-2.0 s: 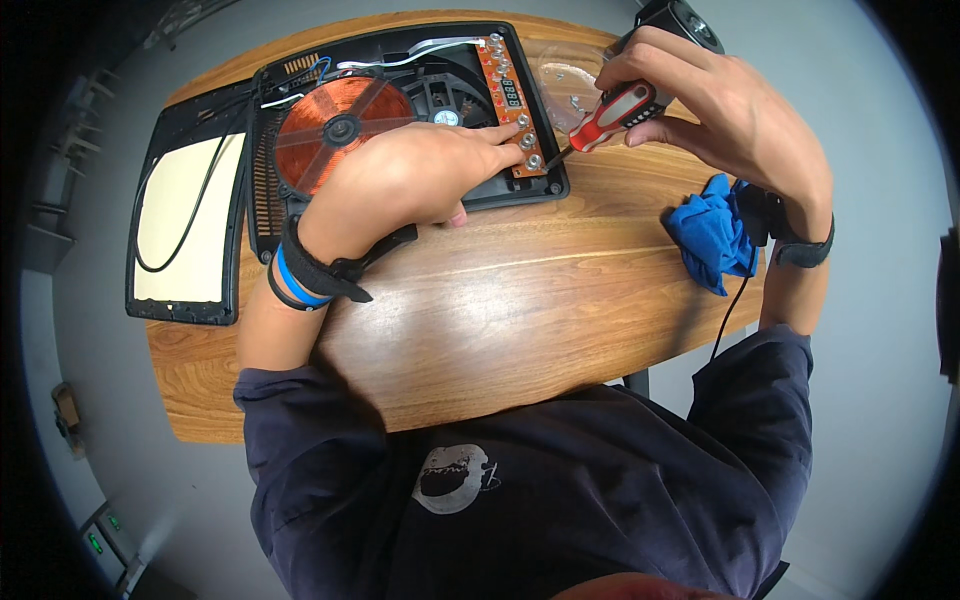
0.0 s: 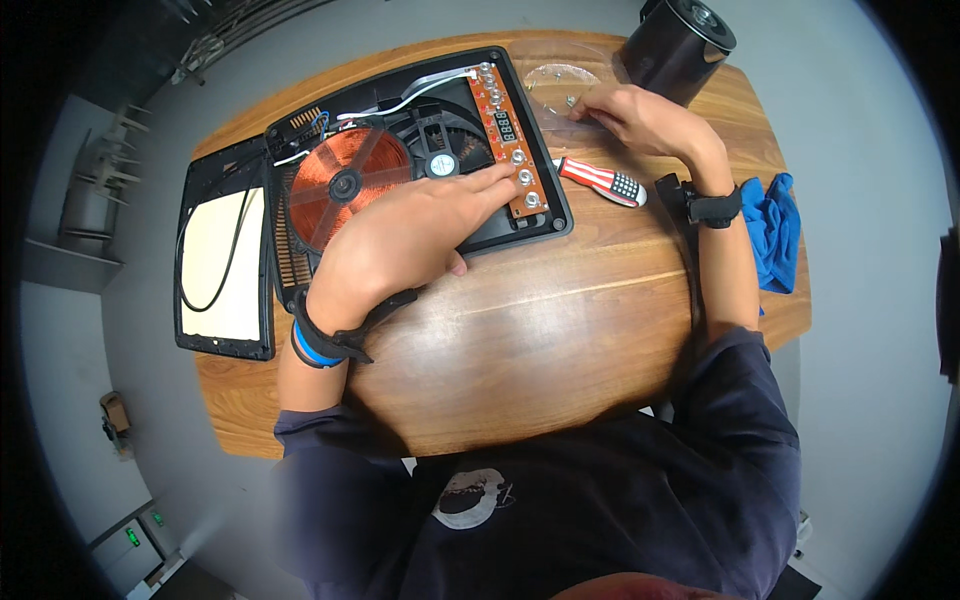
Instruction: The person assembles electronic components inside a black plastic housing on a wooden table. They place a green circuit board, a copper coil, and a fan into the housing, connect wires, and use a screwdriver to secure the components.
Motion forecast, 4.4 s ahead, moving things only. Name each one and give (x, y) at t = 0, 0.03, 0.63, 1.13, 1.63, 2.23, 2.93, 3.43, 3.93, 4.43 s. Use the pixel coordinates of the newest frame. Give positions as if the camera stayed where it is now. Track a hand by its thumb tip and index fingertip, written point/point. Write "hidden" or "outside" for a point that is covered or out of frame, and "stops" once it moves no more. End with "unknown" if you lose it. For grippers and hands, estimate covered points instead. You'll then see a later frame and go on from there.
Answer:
black cooktop housing with copper coil: (415, 169) (416, 169) (418, 168) (412, 170) (410, 178) (410, 178) (403, 187) (404, 180) (406, 188) (396, 183)
left hand: (453, 258)/(517, 183) (453, 258)/(515, 181) (459, 260)/(515, 189) (402, 236)/(445, 157) (379, 244)/(425, 167) (393, 249)/(433, 179) (366, 257)/(344, 147) unknown
right hand: (591, 115)/(579, 110) (593, 118)/(582, 113) (580, 122)/(558, 112) (593, 127)/(586, 117) (586, 129)/(573, 110) (596, 132)/(588, 124) (526, 130)/(496, 93) (542, 166)/(537, 150) (551, 178)/(547, 146) (556, 181)/(545, 148)

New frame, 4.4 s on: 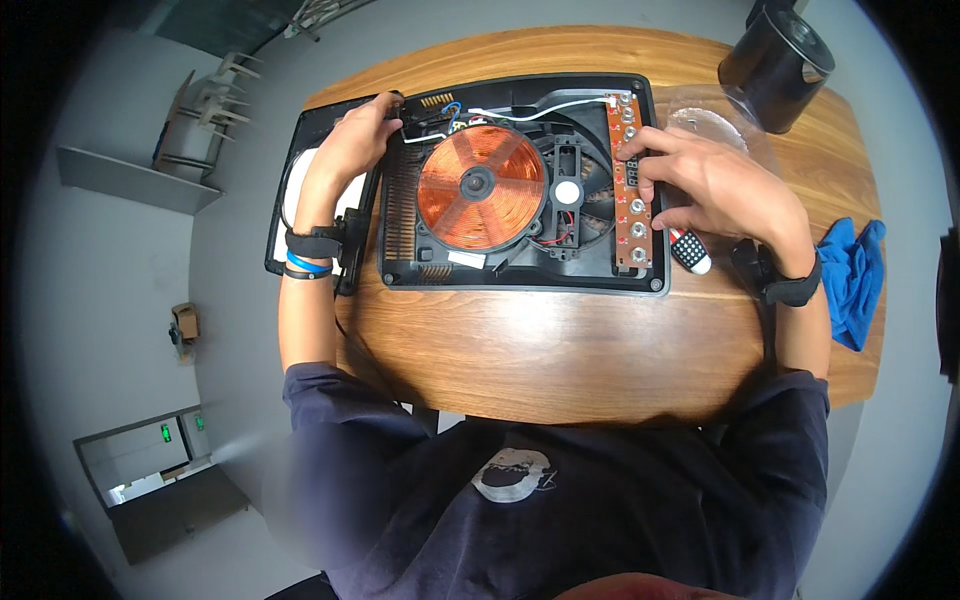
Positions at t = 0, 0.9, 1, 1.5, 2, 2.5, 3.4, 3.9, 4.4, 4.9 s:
black power cord: (340, 199) (342, 185) (343, 185) (347, 177) (344, 181) (280, 182) stops
left hand: (397, 122)/(398, 102) (399, 121)/(384, 120) (400, 122)/(384, 121) (398, 124)/(383, 116) (395, 125)/(382, 120) (418, 138)/(416, 135) (431, 130)/(418, 124) (426, 131)/(436, 116) (418, 147)/(433, 133) (413, 137)/(426, 128)

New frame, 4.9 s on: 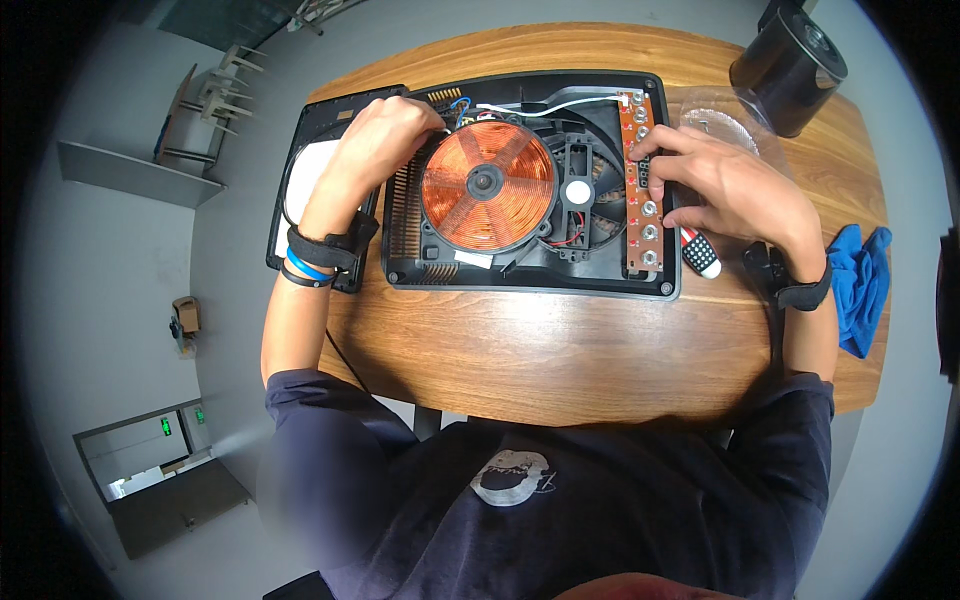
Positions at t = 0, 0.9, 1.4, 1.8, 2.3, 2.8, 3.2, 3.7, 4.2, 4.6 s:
left hand: (423, 131)/(437, 122) (453, 148)/(442, 134) (485, 201)/(497, 162) (468, 190)/(474, 173) (444, 186)/(445, 165) (418, 236)/(407, 216) (419, 232)/(408, 207) (427, 228)/(417, 179) (426, 205)/(427, 164) (474, 187)/(486, 170)

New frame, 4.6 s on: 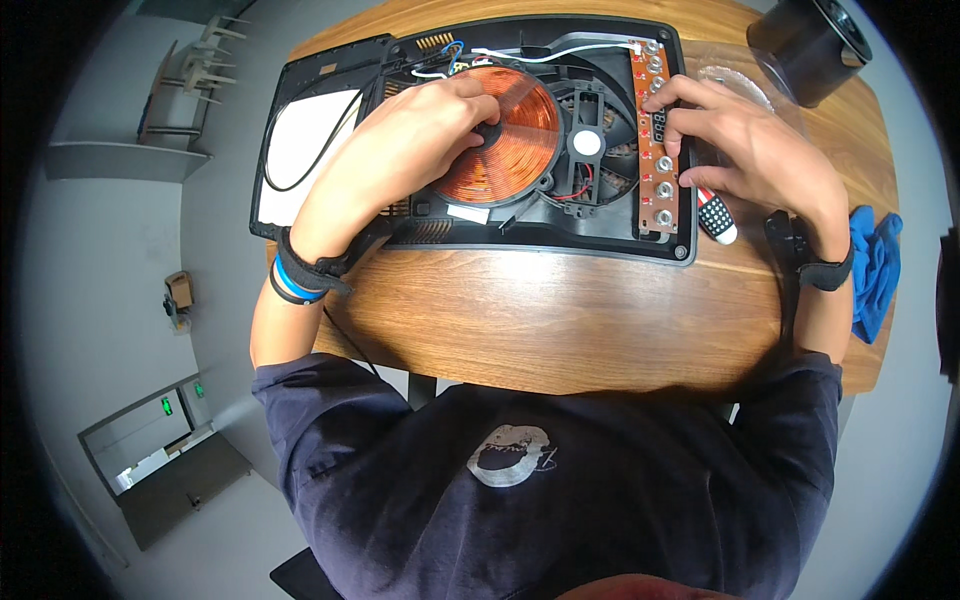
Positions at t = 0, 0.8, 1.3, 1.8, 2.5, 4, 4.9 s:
left hand: (470, 133)/(484, 115) (463, 122)/(472, 107) (472, 131)/(480, 115) (471, 131)/(478, 114) (474, 133)/(485, 122) (421, 186)/(419, 165) (432, 185)/(413, 165)
right hand: (694, 174)/(693, 147) (693, 174)/(693, 148) (693, 174)/(693, 148) (693, 173)/(693, 147) (694, 173)/(695, 148) (513, 141)/(455, 101) (519, 129)/(466, 79)

